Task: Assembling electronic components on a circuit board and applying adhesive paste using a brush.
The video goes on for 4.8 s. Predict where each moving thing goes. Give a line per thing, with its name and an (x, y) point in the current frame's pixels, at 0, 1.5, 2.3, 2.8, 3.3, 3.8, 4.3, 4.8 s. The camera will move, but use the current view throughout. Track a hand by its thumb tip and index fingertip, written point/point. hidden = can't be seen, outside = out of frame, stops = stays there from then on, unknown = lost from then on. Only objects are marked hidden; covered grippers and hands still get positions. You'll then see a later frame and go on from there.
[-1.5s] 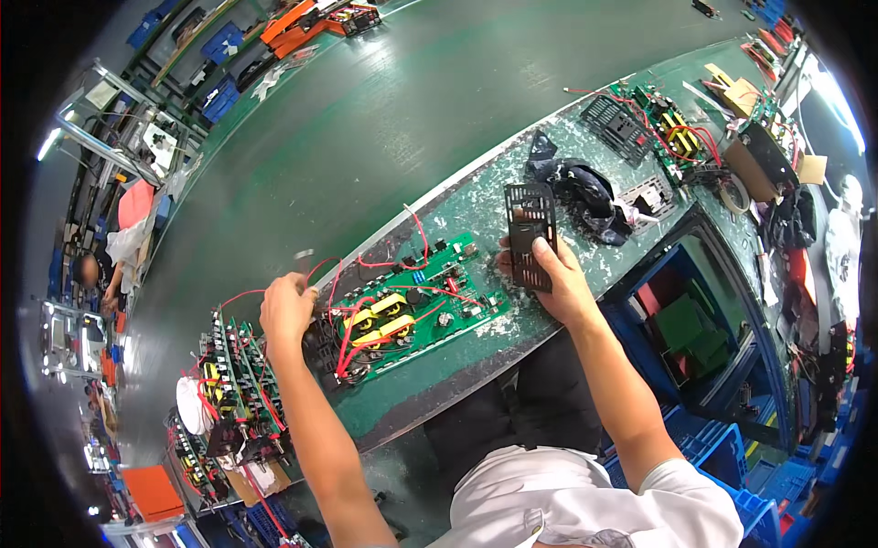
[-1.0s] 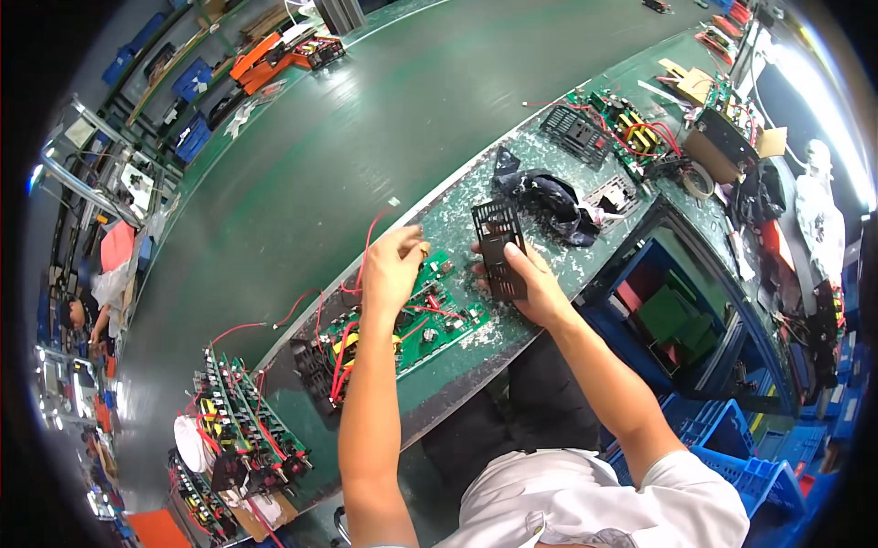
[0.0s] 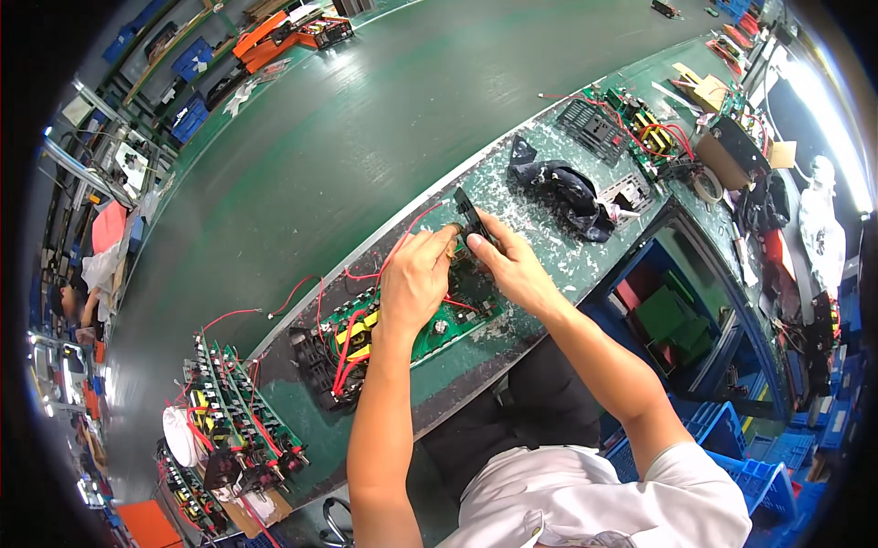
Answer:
black vented end panel: (472, 226) (475, 243) (470, 245) (455, 229) (456, 230) (457, 229) (455, 236) (453, 245)
left hand: (446, 249)/(451, 230) (450, 259)/(452, 248) (355, 253)/(346, 235) (435, 281)/(437, 261) (442, 275)/(444, 260) (441, 276)/(445, 262) (444, 281)/(443, 273) (446, 285)/(445, 282)
right hand: (469, 242)/(468, 214) (473, 254)/(474, 212) (463, 254)/(465, 216) (457, 237)/(449, 222) (456, 242)/(453, 225) (453, 241)/(451, 219) (455, 259)/(459, 220) (454, 267)/(456, 223)

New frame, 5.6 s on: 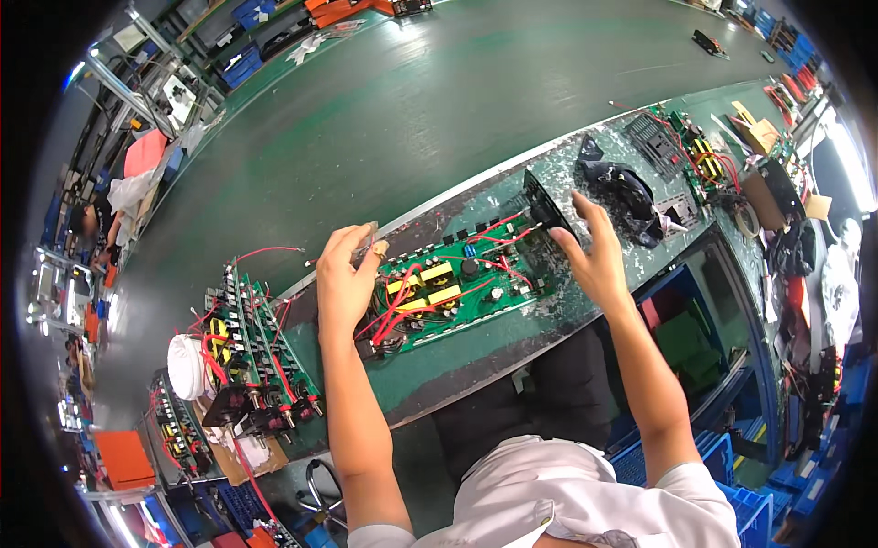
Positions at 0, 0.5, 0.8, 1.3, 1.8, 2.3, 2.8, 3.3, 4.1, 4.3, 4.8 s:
left hand: (378, 247)/(370, 225) (381, 244)/(375, 232) (382, 249)/(376, 235) (374, 257)/(382, 250) (377, 247)/(377, 232) (466, 289)/(465, 276) (453, 293)/(456, 273) (458, 326)/(462, 271) (548, 300)/(556, 233) (565, 298)/(575, 286) (562, 270)/(568, 248)
right hand: (559, 230)/(575, 195) (573, 242)/(585, 214) (572, 245)/(585, 219) (570, 243)/(582, 216) (568, 245)/(583, 216) (519, 284)/(520, 269) (526, 272)/(525, 262) (486, 278)/(486, 271) (570, 282)/(566, 272) (601, 288)/(596, 280) (583, 260)/(578, 246)

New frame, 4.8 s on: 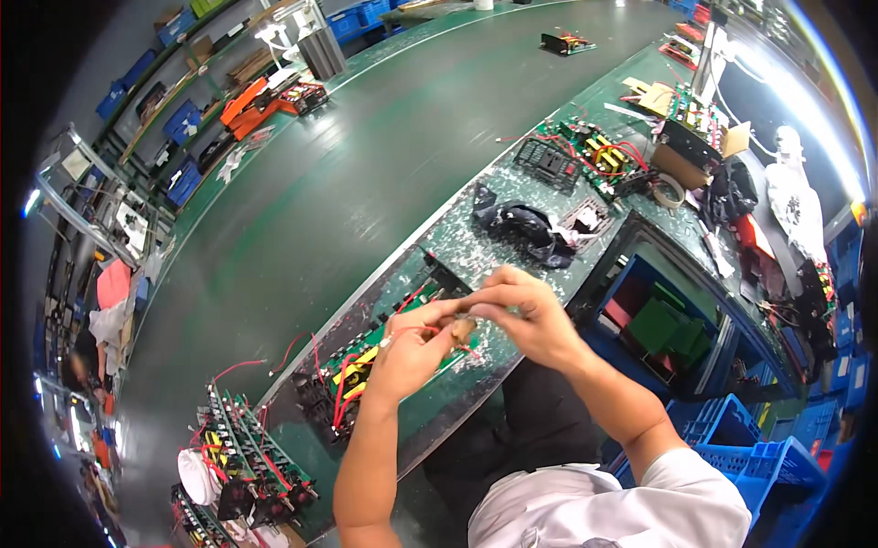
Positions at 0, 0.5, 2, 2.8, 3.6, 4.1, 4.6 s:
black vented end panel: (447, 277) (447, 277) (440, 301) (422, 283) (440, 309) (440, 309) (434, 299)
left hand: (464, 327)/(467, 304) (443, 337)/(448, 323) (413, 294)/(414, 286) (399, 293)/(394, 280) (420, 298)/(414, 274) (428, 302)/(429, 290) (411, 302)/(410, 291)
right hand: (480, 312)/(469, 302) (464, 321)/(460, 310) (462, 316)/(439, 279) (424, 352)/(424, 324) (473, 267)/(469, 260) (443, 290)/(435, 270) (446, 313)/(440, 277)

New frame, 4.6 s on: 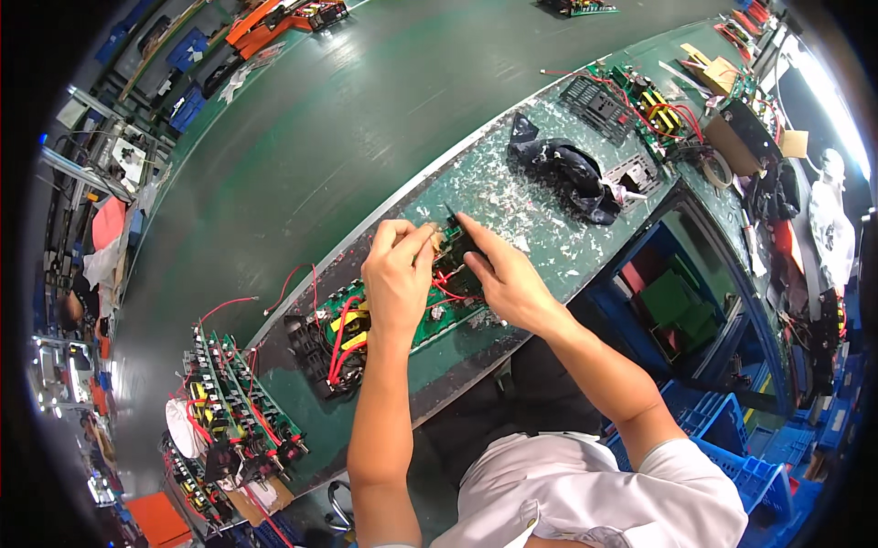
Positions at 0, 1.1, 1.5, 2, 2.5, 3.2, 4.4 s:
black vented end panel: (462, 244) (456, 245) (481, 250) (471, 222) stops
thin red wire with white connector: hidden hidden hidden (455, 291) (452, 272) (452, 322) (451, 311)
left hand: (427, 241)/(427, 228) (430, 238)/(432, 228) (420, 240)/(413, 215) (410, 321)/(408, 304) (311, 279)/(294, 262) (402, 301)/(412, 277) (443, 308)/(442, 274)
right hand: (468, 258)/(465, 214) (470, 268)/(458, 224) (478, 258)/(474, 216) (497, 320)/(492, 296) (516, 284)/(510, 253) (521, 313)/(514, 302) (468, 293)/(469, 289)

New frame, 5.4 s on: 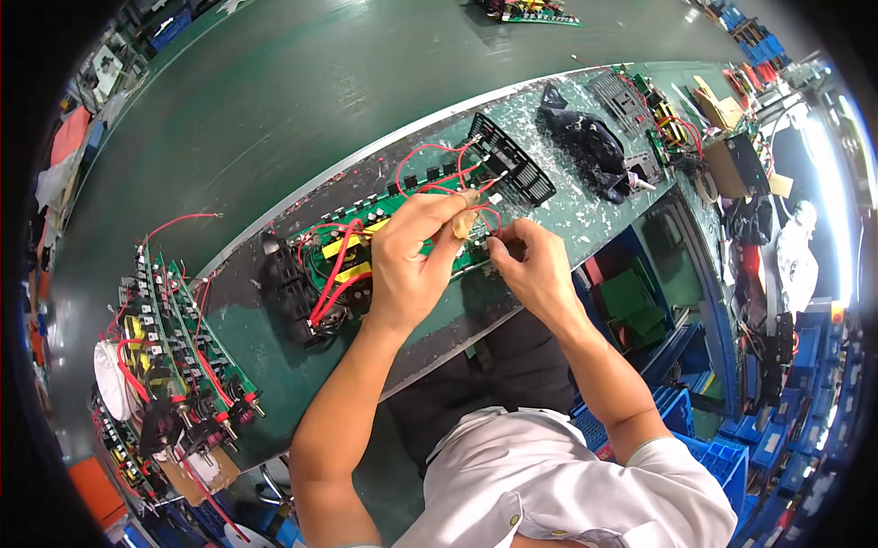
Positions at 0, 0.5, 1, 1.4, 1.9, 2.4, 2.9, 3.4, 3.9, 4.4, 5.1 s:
thin red wire with white connector: (490, 212) (487, 213) (488, 212) (492, 211) (490, 214) (487, 212) (494, 221) (498, 199) (497, 210) (505, 203) (482, 214)
left hand: (465, 222)/(468, 196) (472, 223)/(474, 199) (472, 225)/(474, 200) (468, 227)/(473, 204) (469, 224)/(471, 200) (467, 225)/(474, 199) (475, 250)/(487, 231) (470, 247)/(482, 218) (469, 248)/(478, 214) (473, 258)/(493, 232) (464, 249)/(470, 230)
right hand: (493, 243)/(502, 244) (496, 243)/(507, 246) (495, 243)/(507, 247) (495, 240)/(507, 248) (492, 243)/(505, 248) (486, 248)/(499, 245) (502, 256)/(502, 237) (499, 224)/(492, 225) (495, 235)/(491, 234) (510, 228)/(507, 226) (495, 240)/(502, 242)

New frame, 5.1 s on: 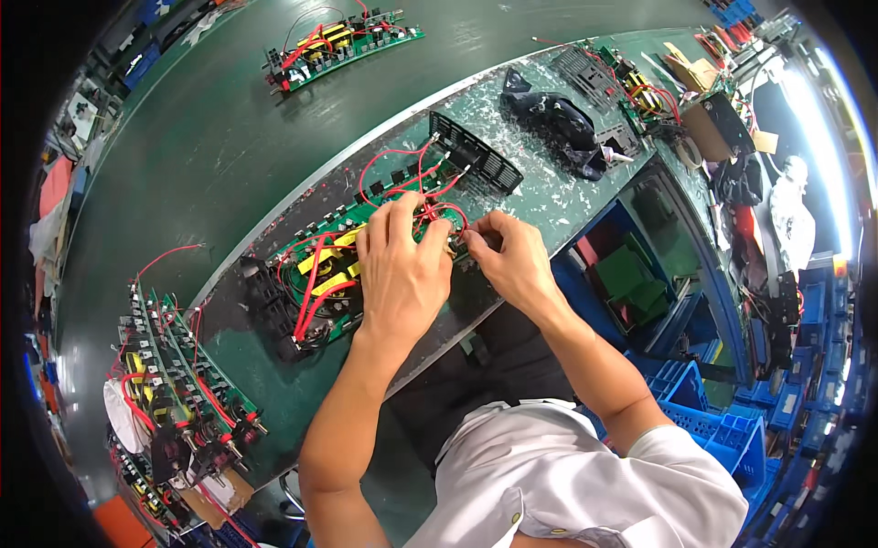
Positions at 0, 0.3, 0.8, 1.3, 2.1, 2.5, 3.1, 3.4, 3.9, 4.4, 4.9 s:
adhesive tube wrapped in stained black cloth: (556, 123) (556, 123) (556, 123) (537, 134) (595, 170) (532, 232) (526, 240) stops
left hand: (438, 248)/(440, 228) (435, 246)/(442, 218) (432, 245)/(432, 219) (431, 245)/(432, 222) (438, 244)/(434, 219) (434, 248)/(459, 218) (429, 248)/(454, 207) stops
right hand: (470, 235)/(478, 236) (468, 240)/(478, 236) (568, 172)/(568, 151) (584, 159)/(586, 155) (570, 179)/(561, 172) (495, 247)/(493, 232) (505, 249)/(498, 237) (508, 252)/(499, 236) (503, 246)/(498, 237) (504, 258)/(502, 240) (508, 252)/(501, 239)

